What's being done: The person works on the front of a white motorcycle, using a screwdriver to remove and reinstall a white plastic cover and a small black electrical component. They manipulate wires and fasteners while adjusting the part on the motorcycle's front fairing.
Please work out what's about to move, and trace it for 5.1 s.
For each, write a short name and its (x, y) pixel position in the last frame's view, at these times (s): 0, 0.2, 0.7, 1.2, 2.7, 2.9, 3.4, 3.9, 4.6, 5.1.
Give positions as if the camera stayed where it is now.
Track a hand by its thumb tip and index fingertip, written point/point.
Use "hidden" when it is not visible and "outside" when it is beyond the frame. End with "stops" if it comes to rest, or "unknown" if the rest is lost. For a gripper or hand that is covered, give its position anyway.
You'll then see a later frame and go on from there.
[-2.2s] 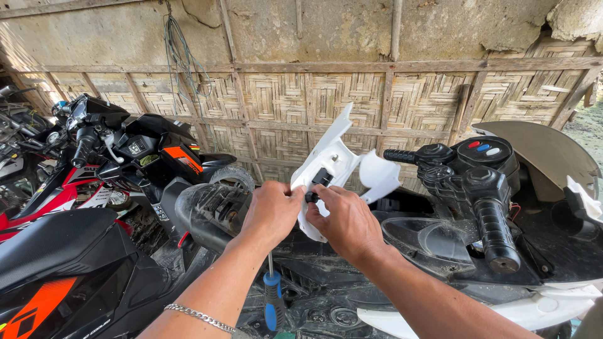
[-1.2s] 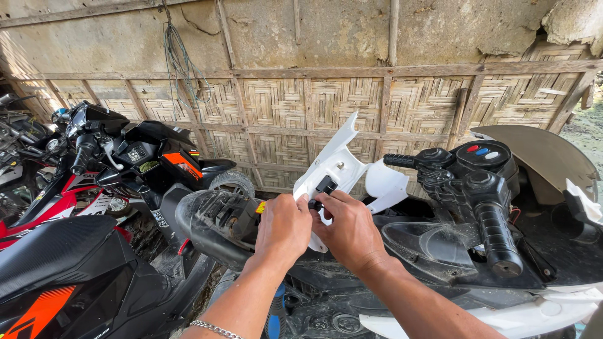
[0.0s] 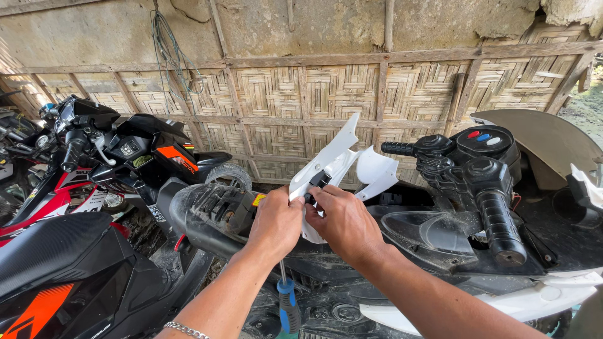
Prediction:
white plastic cover with red button: (334, 173) (329, 173) (325, 173) (329, 176) (328, 178) (328, 177) (309, 174) (324, 167) (334, 163) (338, 162)
screwdriver with blue and black handle: (285, 282) (281, 286) (273, 290) (277, 290) (271, 285) (274, 285) (276, 286) (298, 284) (355, 202) (350, 202)
left hand: (300, 197)/(301, 190) (299, 203)/(300, 198) (295, 203)/(297, 199) (298, 205)/(300, 200) (292, 207)/(297, 198) (293, 207)/(297, 197) (286, 197)/(291, 200) (294, 188)/(299, 199) (293, 175)/(303, 193) (307, 186)/(320, 186)
right hand: (309, 209)/(310, 190) (310, 211)/(306, 193) (310, 210)/(310, 197) (312, 211)/(309, 198) (307, 207)/(303, 196) (310, 206)/(302, 194) (287, 273)/(295, 255) (285, 257)/(295, 266) (323, 182)/(328, 168) (317, 193)/(322, 182)

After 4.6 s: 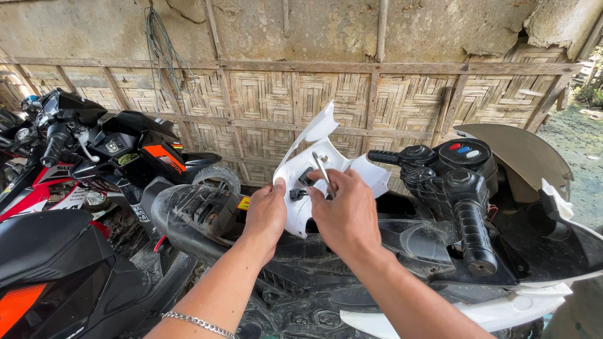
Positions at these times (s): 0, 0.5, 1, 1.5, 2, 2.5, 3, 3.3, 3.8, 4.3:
screwdriver with blue and black handle: (339, 209) (336, 209) (333, 203) (355, 235) (367, 254) (351, 246) (352, 247) (347, 244) (339, 249) (350, 251)
left hand: (280, 181)/(290, 198) (293, 192)/(306, 192) (295, 188)/(298, 190) (291, 182)/(322, 203) (286, 173)/(287, 166) (305, 185)/(307, 177) (309, 182)/(311, 176) (316, 183)/(313, 175) (316, 181)/(308, 194) (317, 189)/(314, 188)
right hand: (309, 189)/(314, 175) (303, 199)/(308, 188) (318, 196)/(318, 193) (312, 193)/(311, 182) (332, 205)/(324, 201) (322, 185)/(331, 190) (321, 186)/(332, 196) (326, 180)/(332, 195) (326, 183)/(329, 195) (327, 187)/(335, 203)

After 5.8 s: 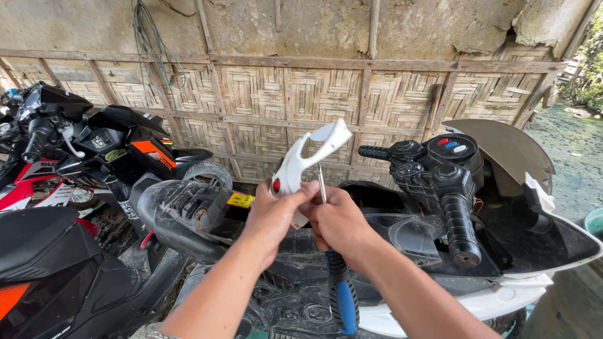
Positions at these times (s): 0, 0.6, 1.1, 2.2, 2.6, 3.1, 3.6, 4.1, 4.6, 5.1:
white plastic cover with red button: (301, 168) (298, 164) (292, 166) (281, 181) (283, 176) (281, 177) (281, 179) (282, 179) (285, 184) (282, 168)
screwdriver with blue and black handle: (333, 249) (330, 222) (318, 224) (314, 228) (307, 236) (310, 230) (312, 228) (308, 225) (325, 229) (277, 220)
left hand: (315, 186)/(305, 186) (268, 171)/(282, 184) (255, 177)/(268, 190) (260, 217)/(265, 218) (260, 190)/(256, 208) (267, 199)/(268, 210) (255, 189)/(264, 210) (263, 197)/(261, 208) (263, 195)/(264, 211) (263, 190)/(273, 193)
right hand: (303, 203)/(298, 210) (290, 179)/(296, 181) (273, 181)/(277, 195) (269, 194)/(277, 208) (267, 199)/(276, 210) (271, 204)/(288, 200) (278, 218)/(274, 202) (280, 217)/(276, 202) (292, 166)/(300, 191) (279, 163)/(269, 166)

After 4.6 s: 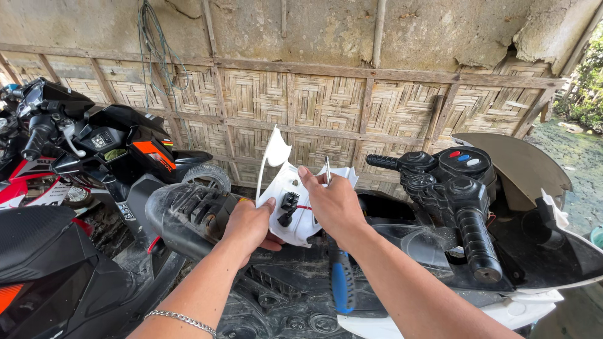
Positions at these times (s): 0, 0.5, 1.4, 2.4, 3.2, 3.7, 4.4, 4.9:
white plastic cover with red button: (296, 190) (294, 174) (301, 183) (310, 168) (295, 179) (301, 180) (298, 178) (308, 179)
screwdriver with blue and black handle: (335, 237) (288, 227) (265, 237) (269, 224) (253, 236) (254, 224) (253, 227) (256, 216)
left hand: (272, 200)/(272, 216) (273, 195)/(282, 199) (280, 216)/(285, 216) (281, 208)/(276, 190) (268, 202)/(261, 209) (270, 200)/(257, 197) (269, 199)/(259, 194) (273, 189)/(267, 185)
right hand: (304, 173)/(311, 198) (292, 170)/(282, 172) (317, 192)/(310, 191) (296, 194)/(294, 204) (285, 205)/(289, 213) (291, 201)/(288, 205) (290, 199)/(290, 211) (288, 200)/(291, 214)

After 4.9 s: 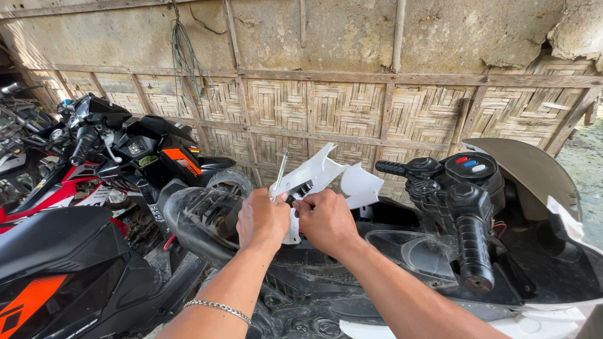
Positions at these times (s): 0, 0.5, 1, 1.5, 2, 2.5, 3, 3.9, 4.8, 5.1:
white plastic cover with red button: (317, 184) (318, 185) (316, 183) (306, 183) (311, 187) (298, 188) (295, 191) (295, 192) stops
screwdriver with blue and black handle: (267, 218) (268, 218) (268, 214) (262, 218) (263, 216) (263, 247) (262, 249) (254, 252) stops
left hand: (283, 193)/(278, 190) (280, 203)/(278, 191) (281, 194)/(266, 185) (277, 194)/(264, 188) (281, 199)/(265, 189) (280, 204)/(279, 220) (280, 211)/(275, 221) (276, 211)/(275, 224) (275, 215)/(277, 228) (278, 218)/(280, 231)
right hand: (297, 204)/(300, 217) (301, 204)/(301, 212) (303, 204)/(300, 211) (297, 205)/(301, 215) (300, 209)/(303, 220) (290, 211)/(299, 208) (307, 224)/(320, 213) (295, 233)/(295, 223) (303, 238)/(312, 231) (308, 234)/(300, 237)

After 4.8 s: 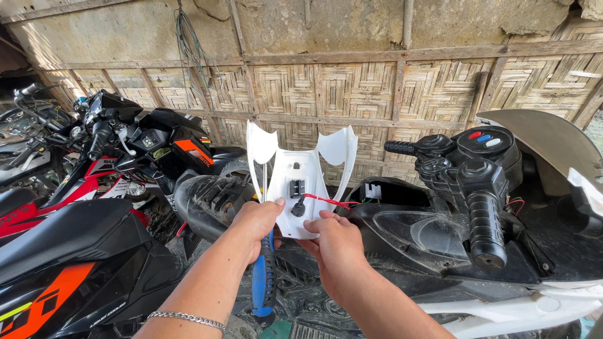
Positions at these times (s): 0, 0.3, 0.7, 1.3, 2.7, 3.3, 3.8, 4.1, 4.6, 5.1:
white plastic cover with red button: (299, 179) (300, 180) (302, 181) (305, 186) (316, 173) (326, 179) (325, 172) (332, 167) stops
screwdriver with blue and black handle: (264, 241) (261, 241) (267, 242) (273, 242) (260, 215) (266, 217) (269, 204) (273, 223) stops
left hand: (282, 200)/(284, 213) (285, 202)/(288, 215) (283, 198)/(291, 218) (288, 202)/(293, 218) (289, 185)/(282, 193) (289, 201)/(285, 197) (293, 191)/(286, 198) (299, 202)/(302, 216) stops
right hand: (310, 220)/(319, 214) (315, 217)/(307, 220) (312, 214)/(304, 222) (314, 216)/(306, 218) (297, 216)/(296, 197) (298, 219)/(303, 200) (301, 212)/(304, 196) (305, 207)/(308, 186) (307, 207)/(308, 184) (305, 201)/(314, 183)

